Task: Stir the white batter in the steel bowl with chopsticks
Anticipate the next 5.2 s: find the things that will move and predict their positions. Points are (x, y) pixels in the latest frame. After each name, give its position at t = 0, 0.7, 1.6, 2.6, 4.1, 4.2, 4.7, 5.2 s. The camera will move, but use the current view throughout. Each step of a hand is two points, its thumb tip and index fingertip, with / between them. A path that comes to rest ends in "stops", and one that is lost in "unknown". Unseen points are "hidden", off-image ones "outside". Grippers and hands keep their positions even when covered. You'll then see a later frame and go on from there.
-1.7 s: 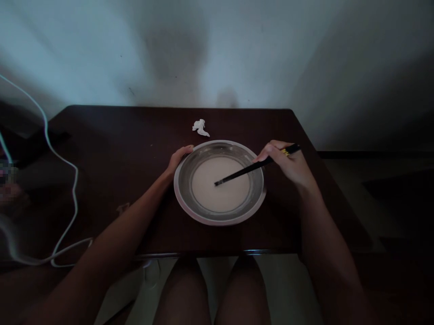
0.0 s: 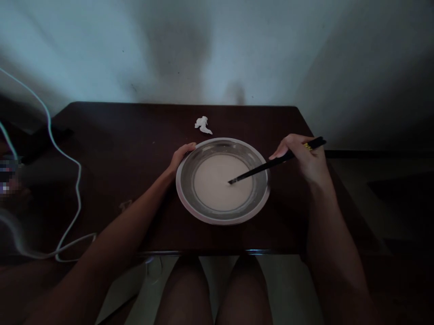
black chopsticks with gold bands: (277, 162) (274, 161) (259, 166) (269, 164) (271, 166) (257, 166) (257, 165) (265, 161)
left hand: (196, 147)/(189, 153) (197, 147)/(188, 153) (195, 148)/(188, 153) (195, 148)/(188, 153) (195, 148)/(188, 153) (195, 147)/(189, 153) (195, 142)/(196, 148) (198, 144)/(203, 148)
right hand: (278, 136)/(273, 157) (275, 138)/(270, 158) (265, 147)/(262, 162) (272, 140)/(267, 160) (275, 138)/(272, 160) (264, 146)/(261, 161) (265, 148)/(261, 162) (274, 141)/(270, 159)

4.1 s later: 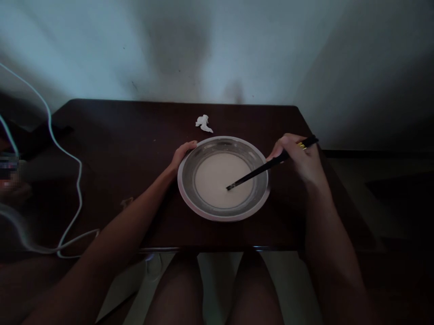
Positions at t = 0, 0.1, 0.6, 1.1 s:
black chopsticks with gold bands: (273, 163) (259, 164) (259, 162) (267, 159)
left hand: (197, 146)/(190, 151) (197, 145)/(191, 151) (197, 140)/(198, 146) (200, 142)/(205, 146)
right hand: (278, 136)/(274, 157) (267, 144)/(263, 159) (268, 145)/(262, 160) (277, 139)/(272, 156)

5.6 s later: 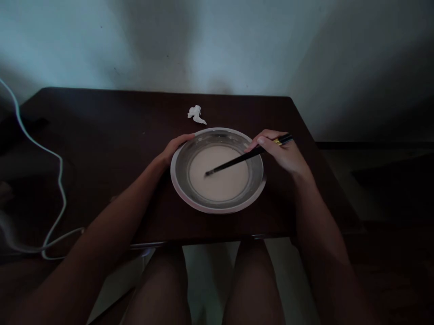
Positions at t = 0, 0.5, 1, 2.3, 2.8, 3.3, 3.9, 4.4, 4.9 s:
black chopsticks with gold bands: (250, 155) (259, 146) (269, 151) (253, 149) (269, 149) (258, 155) (271, 151) (254, 155) (257, 147)
right hand: (259, 136)/(254, 151) (266, 129)/(259, 143) (275, 122)/(263, 139) (262, 133)/(256, 146) (275, 122)/(265, 141) (267, 129)/(261, 146) (271, 126)/(265, 145) (264, 133)/(259, 150) (265, 131)/(259, 147)

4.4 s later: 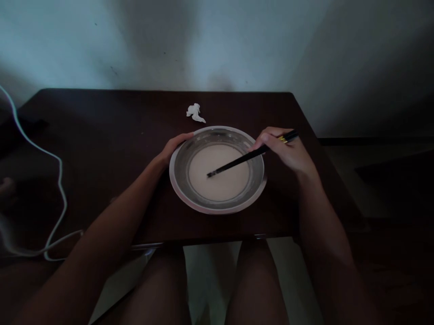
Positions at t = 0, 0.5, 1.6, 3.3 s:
black chopsticks with gold bands: (253, 154) (256, 146) (258, 146) (265, 154)

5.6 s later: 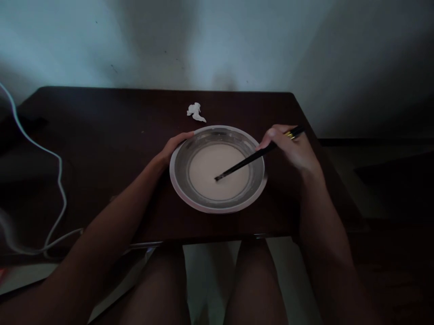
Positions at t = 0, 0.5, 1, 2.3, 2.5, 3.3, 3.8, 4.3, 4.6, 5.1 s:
black chopsticks with gold bands: (260, 153) (252, 150) (271, 144) (256, 154) (266, 146) (271, 152) (256, 151) (268, 144) (259, 145) (270, 151)
right hand: (266, 128)/(262, 148) (262, 131)/(257, 146) (276, 119)/(268, 141) (263, 132)/(258, 150) (269, 125)/(263, 143) (273, 125)/(267, 146) (265, 133)/(260, 147) (272, 124)/(265, 142) (266, 128)/(261, 143) (271, 125)/(266, 146)

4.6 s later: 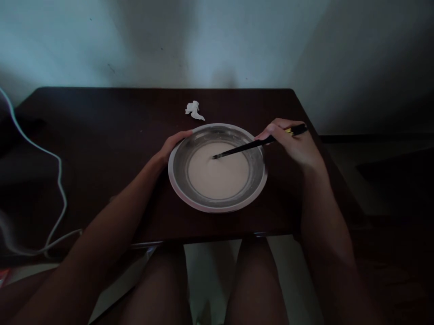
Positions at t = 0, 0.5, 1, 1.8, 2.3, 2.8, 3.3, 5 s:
black chopsticks with gold bands: (260, 143) (271, 149) (256, 148) (250, 150) (263, 141) (278, 141) (265, 151) (250, 146)
left hand: (193, 131)/(198, 135) (193, 132)/(199, 136) (193, 131)/(197, 135) (192, 132)/(196, 137) (193, 132)/(197, 137) (193, 131)/(197, 137) (193, 131)/(195, 139) (130, 169)/(148, 189)
right hand: (267, 124)/(262, 141) (272, 121)/(267, 143) (265, 126)/(260, 144) (258, 133)/(254, 146) (268, 123)/(263, 138) (279, 114)/(272, 139) (268, 127)/(264, 146) (262, 128)/(258, 144)

